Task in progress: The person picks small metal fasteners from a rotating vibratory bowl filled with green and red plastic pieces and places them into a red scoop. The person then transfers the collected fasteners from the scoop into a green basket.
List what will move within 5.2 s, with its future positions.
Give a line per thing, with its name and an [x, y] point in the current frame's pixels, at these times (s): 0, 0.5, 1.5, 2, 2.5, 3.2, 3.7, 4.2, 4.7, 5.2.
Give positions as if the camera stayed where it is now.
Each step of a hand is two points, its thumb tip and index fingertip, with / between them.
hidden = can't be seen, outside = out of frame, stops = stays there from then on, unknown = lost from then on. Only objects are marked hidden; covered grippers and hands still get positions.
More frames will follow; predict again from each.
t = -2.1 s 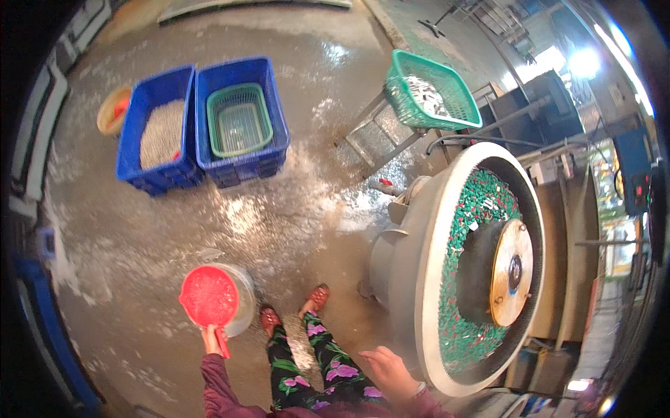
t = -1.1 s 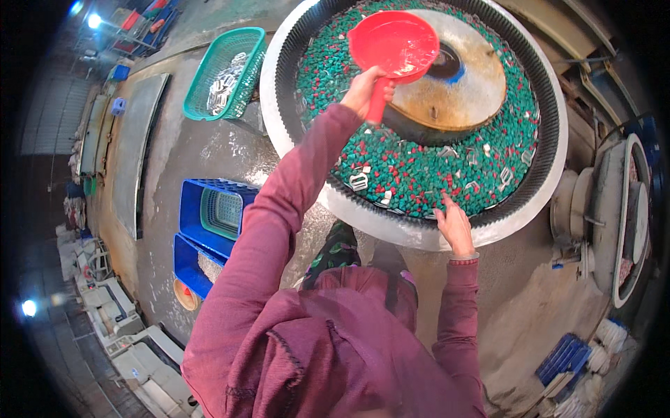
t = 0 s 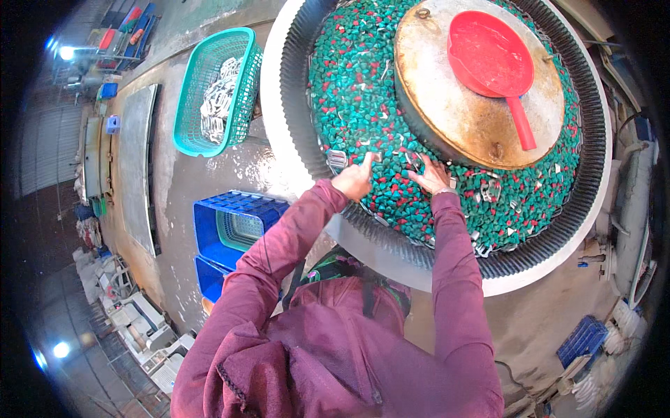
bunch of metal fasteners: hidden hidden [472, 252] [481, 227] [475, 227] [536, 105] hidden hidden hidden hidden
left hand: [366, 185]/[376, 156] [423, 179]/[428, 175] [431, 241]/[439, 221] [419, 205]/[416, 196] [458, 217]/[463, 202] [497, 58]/[489, 38] [447, 209]/[444, 204] [420, 223]/[431, 210] [410, 206]/[420, 199] [423, 246]/[421, 237]
right hand: [409, 177]/[424, 154] [434, 220]/[429, 200] [480, 260]/[479, 222] [496, 225]/[486, 209] [489, 222]/[477, 203] [543, 105]/[535, 82] [513, 183]/[510, 175] [465, 227]/[493, 207] [484, 241]/[488, 228] [484, 238]/[486, 230]

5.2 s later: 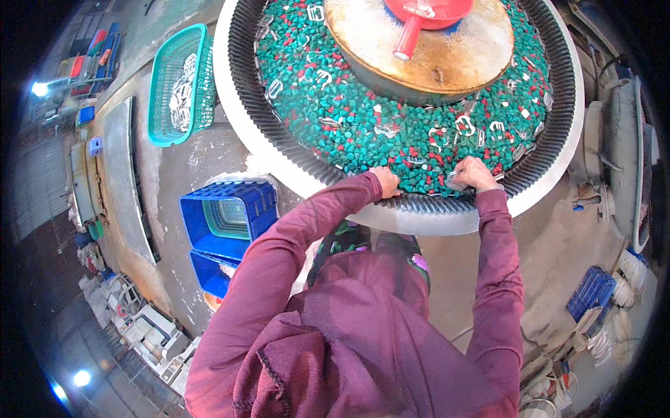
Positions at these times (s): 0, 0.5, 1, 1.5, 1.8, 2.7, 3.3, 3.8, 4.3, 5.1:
bunch of metal fasteners: [456, 180] [423, 150] [441, 166] [449, 169] [414, 151] [400, 130] hidden hidden hidden hidden
small bunch of metal fasteners: [364, 154] [368, 154] [386, 157] [403, 161] hidden hidden hidden hidden hidden hidden
left hand: [393, 194]/[392, 186] [367, 156]/[380, 149] [395, 184]/[392, 182] [393, 157]/[395, 154] [408, 144]/[403, 132] [372, 117]/[383, 109] [456, 106]/[428, 59] [305, 114]/[295, 91] [324, 127]/[324, 108] [374, 166]/[382, 148]
right hand: [455, 178]/[458, 170] [419, 145]/[421, 129] [457, 165]/[441, 154] [461, 164]/[453, 153] [437, 132]/[413, 122] [440, 134]/[431, 117] [443, 85]/[413, 65] [417, 60]/[417, 49] [356, 178]/[348, 141] [397, 182]/[393, 176]

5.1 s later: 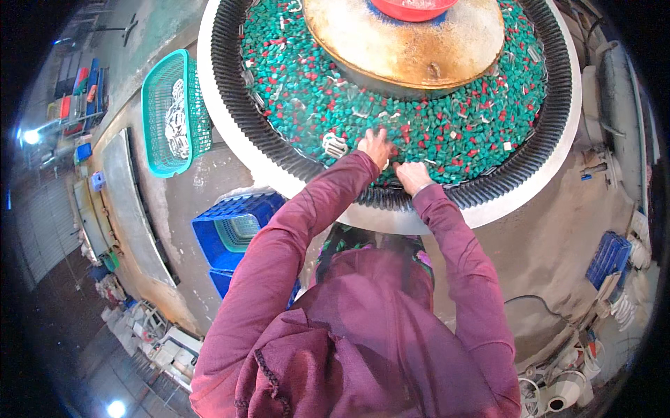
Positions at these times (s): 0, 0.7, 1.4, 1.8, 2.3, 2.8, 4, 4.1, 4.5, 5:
bunch of metal fasteners: hidden [428, 150] [455, 8] hidden hidden hidden hidden hidden hidden hidden
bunch of metal fasteners: hidden [374, 122] outside hidden hidden hidden hidden hidden hidden hidden
bunch of metal fasteners: hidden hidden hidden hidden hidden hidden [372, 160] [367, 158] [369, 153] [345, 139]
left hand: [383, 167]/[388, 147] [391, 151]/[394, 135] [404, 8]/outside [363, 109]/[353, 85] [395, 157]/[404, 142] [364, 164]/[377, 153] [368, 161]/[368, 154] [367, 159]/[365, 149] [357, 148]/[366, 137] [346, 152]/[354, 141]
right hand: [407, 180]/[403, 174] [437, 157]/[433, 148] [465, 12]/outside [440, 124]/[439, 105] [420, 161]/[407, 130] [418, 183]/[408, 171] [418, 159]/[410, 145] [423, 152]/[419, 143] [425, 151]/[429, 138] [425, 140]/[426, 140]

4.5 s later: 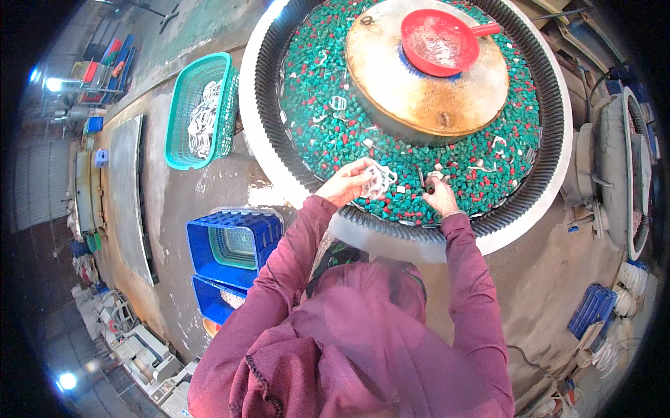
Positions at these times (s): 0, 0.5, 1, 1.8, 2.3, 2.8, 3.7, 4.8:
bunch of metal fasteners: [378, 181] [357, 168] hidden hidden hidden hidden hidden hidden
bunch of metal fasteners: hidden hidden hidden hidden hidden [346, 193] [326, 169] [415, 159]
left hand: [369, 175]/[378, 167] [357, 180]/[365, 171] [374, 201]/[375, 193] [376, 172]/[364, 159] [366, 215]/[355, 203] [356, 184]/[361, 179] [346, 187]/[350, 186] [410, 164]/[405, 139]
right hand: [424, 191]/[429, 180] [424, 182]/[425, 181] [434, 183]/[431, 176] [437, 168]/[438, 156] [393, 224]/[388, 217] [395, 224]/[403, 217] [379, 209]/[378, 201] [432, 152]/[412, 141]

